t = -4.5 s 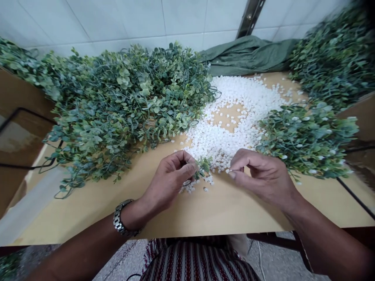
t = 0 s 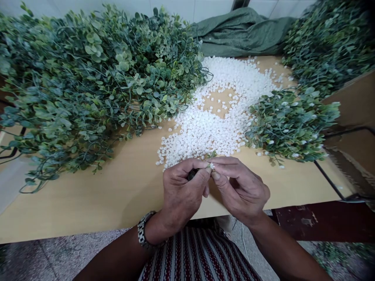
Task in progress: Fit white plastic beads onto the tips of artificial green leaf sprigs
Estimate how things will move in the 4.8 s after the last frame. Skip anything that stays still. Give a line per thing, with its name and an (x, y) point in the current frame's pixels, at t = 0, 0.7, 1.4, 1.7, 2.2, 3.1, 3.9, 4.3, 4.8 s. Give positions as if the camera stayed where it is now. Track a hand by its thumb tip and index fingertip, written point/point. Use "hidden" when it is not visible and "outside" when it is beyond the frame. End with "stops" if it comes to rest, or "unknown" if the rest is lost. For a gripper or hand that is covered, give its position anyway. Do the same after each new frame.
green leaf sprig: (203, 168) (210, 170) (205, 172) (205, 176) (204, 180) (207, 178) (201, 177) (192, 169) (197, 170)
white plastic bead: (212, 165) (210, 161) (194, 158) (198, 163) (204, 169) (194, 172) (190, 163) (184, 159) (189, 160)
white plastic bead: hidden hidden hidden hidden hidden hidden hidden (209, 157) (220, 154)
left hand: (212, 169)/(214, 174) (219, 181)/(208, 168) (212, 172)/(205, 171) (208, 174)/(205, 180) (216, 180)/(212, 187) (208, 173)/(212, 176) (208, 168)/(205, 174) (196, 163)/(193, 168) (203, 167)/(201, 167)
right hand: (213, 177)/(210, 168) (211, 172)/(218, 163) (213, 173)/(215, 176) (215, 172)/(214, 169) (219, 177)/(214, 176) (222, 178)/(221, 180) (215, 182)/(212, 185) (217, 159)/(213, 162) (219, 155)/(220, 160)

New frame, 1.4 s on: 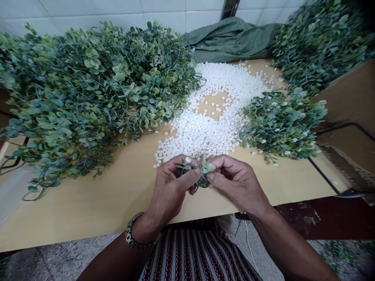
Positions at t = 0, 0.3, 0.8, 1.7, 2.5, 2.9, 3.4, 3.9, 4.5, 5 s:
green leaf sprig: (199, 173) (199, 177) (199, 180) (201, 179) (196, 178) (186, 170) (191, 171) (195, 164) (191, 162) (188, 164)
white plastic bead: (188, 160) (192, 164) (198, 170) (189, 173) (185, 165) (179, 161) (183, 162) (187, 156) (185, 156) (187, 159)
white plastic bead: hidden hidden hidden hidden hidden (204, 158) (212, 155) (207, 157) (205, 154) (203, 157)
left hand: (205, 172)/(199, 171) (202, 174)/(199, 181) (209, 180)/(206, 187) (202, 174)/(205, 177) (202, 169)/(199, 174) (191, 165)/(188, 170) (196, 168)/(195, 168) (202, 164)/(203, 164) (198, 161)/(198, 164) (198, 161)/(200, 165)
right hand: (206, 173)/(209, 176) (209, 172)/(207, 170) (213, 177)/(207, 176) (216, 178)/(214, 179) (209, 183)/(206, 185) (211, 160)/(208, 163) (212, 156)/(213, 161) (209, 158)/(209, 161) (205, 155)/(207, 160) (206, 161)/(205, 164)

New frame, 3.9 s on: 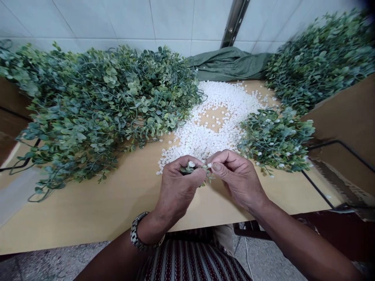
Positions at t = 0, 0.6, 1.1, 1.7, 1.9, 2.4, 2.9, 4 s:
green leaf sprig: (198, 172) (195, 169) (192, 171) (194, 173) (195, 174) (196, 167) (199, 177) (202, 178)
white plastic bead: (191, 164) (189, 163) (191, 167) (196, 168) (198, 168) (190, 161) (192, 170) (194, 174)
white plastic bead: (209, 165) (207, 162) (206, 165) (207, 167) (207, 168) (202, 159) (204, 167) (205, 168)
left hand: (204, 171)/(205, 172) (201, 169)/(200, 171) (200, 169)/(202, 173) (201, 171)/(204, 176) (202, 172)/(205, 179) (202, 164)/(198, 166) (212, 173)/(205, 172) (214, 176)/(208, 175)
right hand: (211, 166)/(211, 169) (207, 164)/(209, 168) (208, 169)/(207, 172) (209, 172)/(206, 173) (209, 174)/(206, 174) (213, 171)/(211, 169) (217, 168)/(216, 175) (217, 168)/(220, 172)

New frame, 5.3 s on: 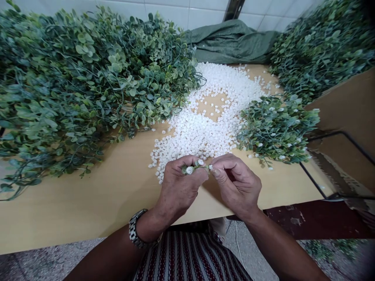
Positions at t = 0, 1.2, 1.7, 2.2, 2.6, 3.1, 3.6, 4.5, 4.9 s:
green leaf sprig: (196, 169) (199, 181) (289, 116) hidden hidden hidden hidden hidden hidden
green leaf sprig: hidden hidden hidden hidden (125, 108) (137, 111) (139, 141) (164, 170) (167, 179)
white plastic bead: (189, 170) (179, 173) hidden hidden hidden hidden hidden hidden hidden
left hand: (206, 171)/(204, 177) (208, 156)/(205, 159) (188, 170)/(185, 160) (129, 170)/(138, 170) (113, 172)/(122, 177) (98, 156)/(115, 152) (145, 148)/(139, 151) (187, 186)/(177, 163) (172, 170)/(168, 170)
right hand: (213, 170)/(213, 174) (191, 200)/(194, 185) (285, 110)/(290, 120) (215, 104)/(217, 99) (128, 112)/(132, 119) (140, 101)/(143, 113) (192, 166)/(182, 169) (184, 183)/(194, 196) (185, 190)/(193, 204)

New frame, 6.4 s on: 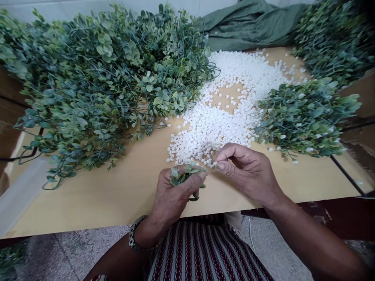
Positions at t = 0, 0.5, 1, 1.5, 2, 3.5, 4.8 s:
green leaf sprig: (189, 176) (193, 175) (196, 173) (196, 174) (199, 175) (205, 174) (193, 172)
left hand: (206, 173)/(205, 181) (211, 173)/(211, 179) (210, 175)/(212, 177) (211, 175)/(213, 186) (213, 174)/(212, 185) (219, 174)/(216, 185) (206, 172)/(208, 175)
right hand: (214, 162)/(218, 167) (214, 170)/(217, 171) (214, 170)/(218, 172) (214, 172)/(217, 175) (216, 173)/(216, 175) (221, 166)/(220, 175) (221, 164)/(222, 168)

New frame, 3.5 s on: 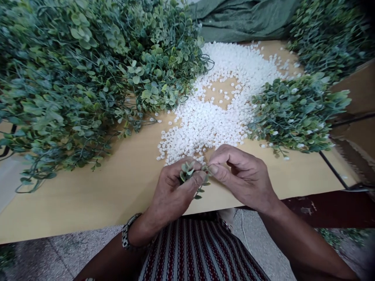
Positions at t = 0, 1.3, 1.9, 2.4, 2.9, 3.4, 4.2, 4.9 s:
green leaf sprig: (195, 174) (182, 171) (188, 175) (187, 173) (188, 172) (191, 173) (210, 197) (196, 191)
white plastic bead: hidden (208, 161) (207, 170) (208, 168) (207, 168) (208, 168) (227, 206) (209, 206)
left hand: (209, 174)/(206, 185) (196, 171)/(197, 175) (202, 175)/(204, 181) (200, 173)/(205, 180) (200, 174)/(204, 184) (203, 170)/(207, 185) (216, 190)/(213, 198) (200, 184)/(196, 179)
right hand: (211, 165)/(210, 174) (211, 162)/(212, 167) (207, 171)/(210, 174) (207, 170)/(208, 172) (208, 173)/(205, 172) (210, 173)/(205, 174) (214, 179)/(215, 187) (206, 157)/(205, 164)

